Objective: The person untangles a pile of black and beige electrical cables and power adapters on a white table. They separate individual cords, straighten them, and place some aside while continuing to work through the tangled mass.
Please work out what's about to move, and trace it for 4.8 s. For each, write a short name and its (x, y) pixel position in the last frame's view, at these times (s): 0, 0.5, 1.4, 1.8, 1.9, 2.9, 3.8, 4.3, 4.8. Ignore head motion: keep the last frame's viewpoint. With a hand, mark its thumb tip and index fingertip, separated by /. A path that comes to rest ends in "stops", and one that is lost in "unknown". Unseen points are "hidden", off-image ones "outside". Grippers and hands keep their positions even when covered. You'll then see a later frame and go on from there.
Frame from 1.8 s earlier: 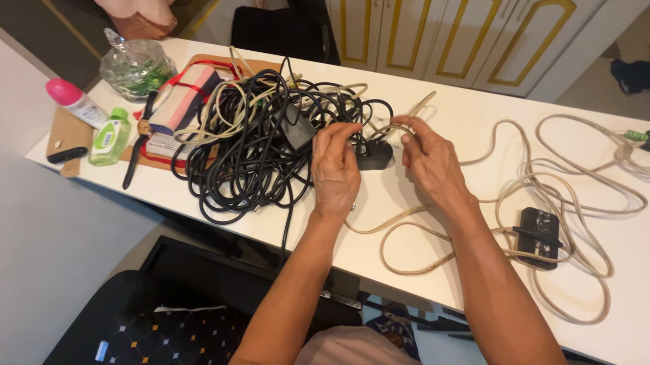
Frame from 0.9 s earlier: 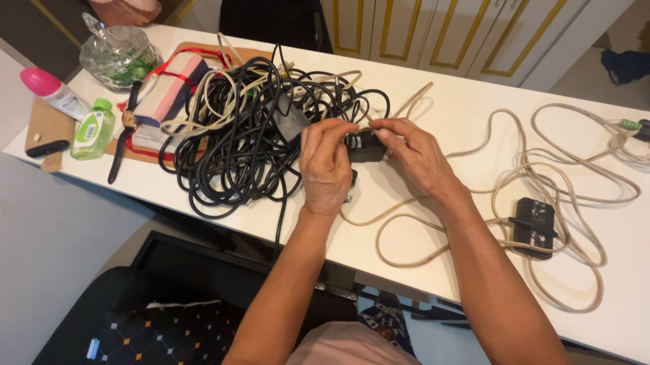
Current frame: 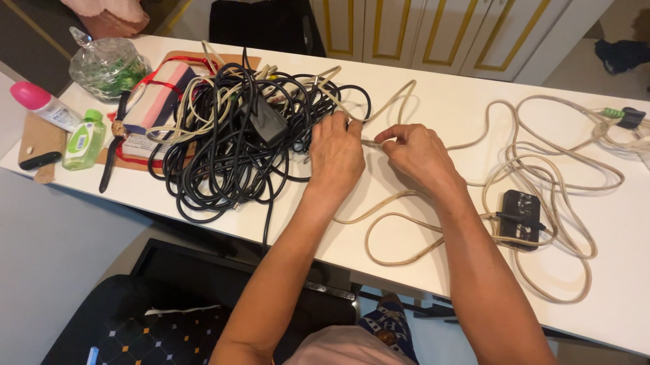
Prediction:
thin cream cable: (378, 132) (387, 110) (420, 77) (411, 68) (413, 69) (385, 79) (376, 91) (292, 24) (276, 96)
left hand: (352, 142)/(358, 126) (375, 130)/(367, 125) (339, 101)/(345, 80) (345, 102)/(335, 59) (344, 100)/(333, 55) (267, 79)/(277, 65) (357, 96)/(359, 95) (254, 62)/(261, 65) (237, 127)/(239, 126)
right hand: (391, 147)/(384, 144) (387, 145)/(384, 134) (433, 90)/(436, 86) (424, 97)/(424, 92) (429, 93)/(427, 91) (418, 118)/(409, 108) (377, 126)/(393, 82) (347, 162)/(341, 142) (347, 169)/(337, 146)

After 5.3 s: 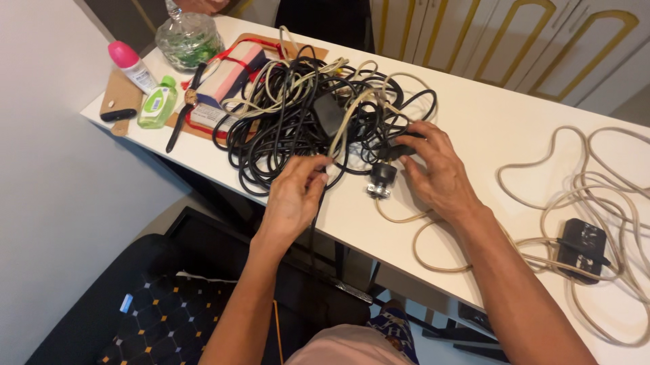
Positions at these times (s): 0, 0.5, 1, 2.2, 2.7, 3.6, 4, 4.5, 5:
beige extension cord with black plug and socket: (581, 233) (581, 233) (581, 233) (503, 207) (508, 212) (520, 227) (537, 225) (529, 212) (523, 217)
thin cream cable: (350, 112) (383, 20) stops
left hand: (324, 175)/(326, 160) (331, 183)/(332, 158) (397, 194)/(406, 179) (391, 199)/(399, 190) (394, 202)/(404, 191) (488, 304)/(507, 271) (477, 268)/(496, 257) (462, 241)/(475, 233) (448, 222)/(459, 216)
right hand: (403, 163)/(399, 141) (400, 166)/(394, 142) (433, 146)/(432, 124) (482, 150)/(476, 123) (545, 296)/(549, 238) (550, 218)/(558, 212) (576, 191)/(578, 182) (549, 212)/(546, 195) (537, 206)/(532, 195)

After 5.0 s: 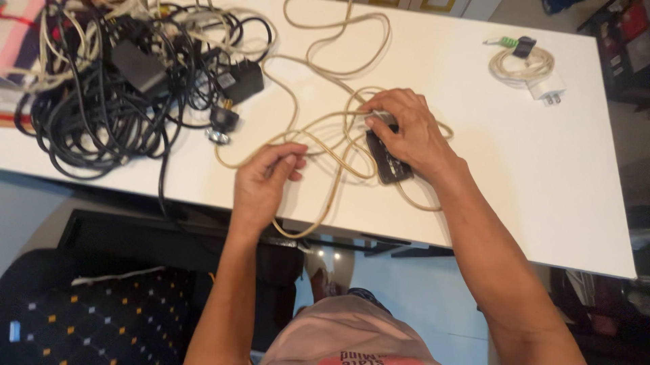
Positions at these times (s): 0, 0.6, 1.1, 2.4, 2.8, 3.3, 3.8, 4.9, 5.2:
beige extension cord with black plug and socket: (347, 137) (354, 138) (357, 133) (377, 129) (370, 139) (392, 141) (363, 132) (362, 137) (368, 135)
left hand: (293, 157)/(303, 149) (293, 155)/(301, 148) (298, 160)/(306, 152) (295, 148)/(312, 127) (369, 89)/(363, 57) (361, 93)/(361, 89) (258, 108)/(259, 93) (225, 132)/(222, 129) (297, 89)/(295, 76)
right hand: (369, 123)/(366, 113) (370, 123)/(369, 116) (372, 126)/(370, 118) (378, 125)/(368, 117) (382, 125)/(377, 118) (401, 115)/(407, 73) (393, 112)/(395, 78) (394, 158)/(390, 110) (393, 106)/(395, 73)

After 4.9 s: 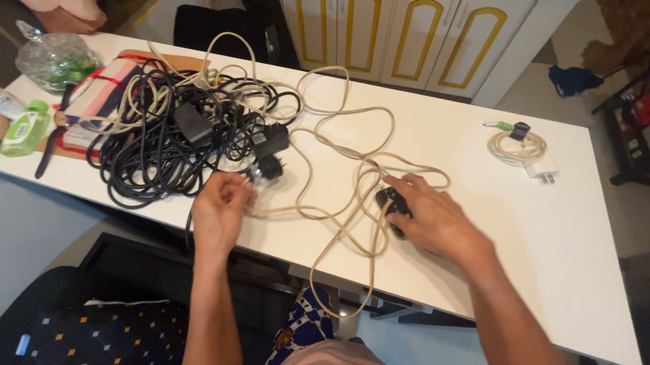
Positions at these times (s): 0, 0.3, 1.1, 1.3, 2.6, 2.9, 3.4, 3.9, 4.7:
beige extension cord with black plug and socket: (361, 198) (364, 197) (399, 192) (397, 191) (385, 184) (385, 194) (386, 182) (375, 178) (356, 171)
left hand: (249, 185)/(247, 183) (309, 156)/(309, 146) (411, 145)/(416, 113) (415, 133)/(424, 105) (350, 238)/(341, 183) (313, 244)/(321, 203) (326, 204)/(318, 192) (314, 185)/(320, 174) (304, 168)/(299, 150)
right hand: (391, 218)/(389, 176) (388, 175)/(392, 147) (451, 132)/(426, 134) (462, 130)/(427, 134) (554, 133)/(536, 137) (613, 158)/(597, 161) (565, 154)/(541, 158) (452, 157)/(425, 152) (415, 166)/(390, 165)

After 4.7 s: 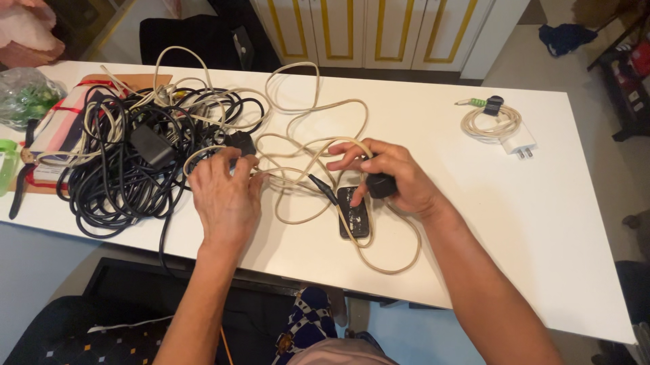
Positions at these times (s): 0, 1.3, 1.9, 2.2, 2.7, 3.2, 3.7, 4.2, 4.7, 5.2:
beige extension cord with black plug and socket: (313, 174) (306, 168) (302, 167) (307, 164) (322, 162) (320, 169) (344, 192) (353, 198) (349, 199) (356, 190)
left hand: (263, 177)/(255, 161) (245, 183)/(238, 170) (259, 184)/(249, 176) (262, 190)/(253, 179) (254, 205)/(255, 192) (227, 181)/(223, 173) (224, 173)/(228, 159) (292, 167)/(295, 143) (337, 157)/(330, 131) (288, 142)/(295, 143)
right hand: (367, 163)/(344, 165) (347, 183)/(326, 187) (350, 186)/(325, 186) (357, 176)/(335, 180) (376, 159)/(357, 160) (368, 173)/(351, 178) (400, 158)/(381, 160) (434, 122)/(413, 120) (431, 122)/(401, 128) (493, 99)/(461, 74)

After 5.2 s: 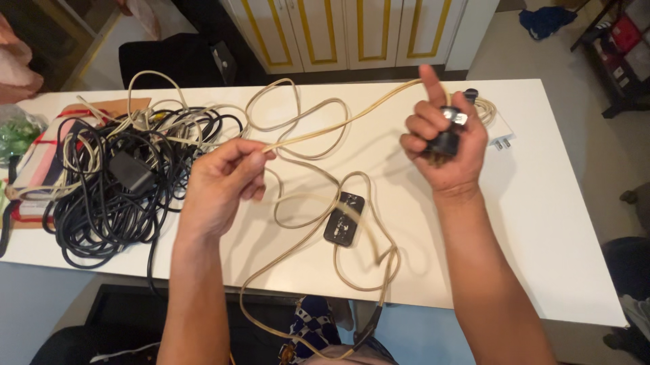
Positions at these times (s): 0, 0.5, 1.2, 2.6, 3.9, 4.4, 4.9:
beige extension cord with black plug and socket: (335, 198) (343, 189) (317, 158) (316, 178) (311, 161) (313, 160) (318, 162)
left hand: (262, 157)/(270, 157) (232, 195)/(253, 160) (127, 65)/(120, 52) (369, 111)/(370, 104) (365, 234)/(352, 193) (320, 233)/(342, 183) (314, 216)/(354, 170)
right hand: (462, 93)/(427, 71) (479, 90)/(435, 72) (533, 83)/(518, 60) (427, 108)/(388, 109) (391, 144)/(383, 138) (396, 151)/(393, 142) (368, 143)/(359, 133)

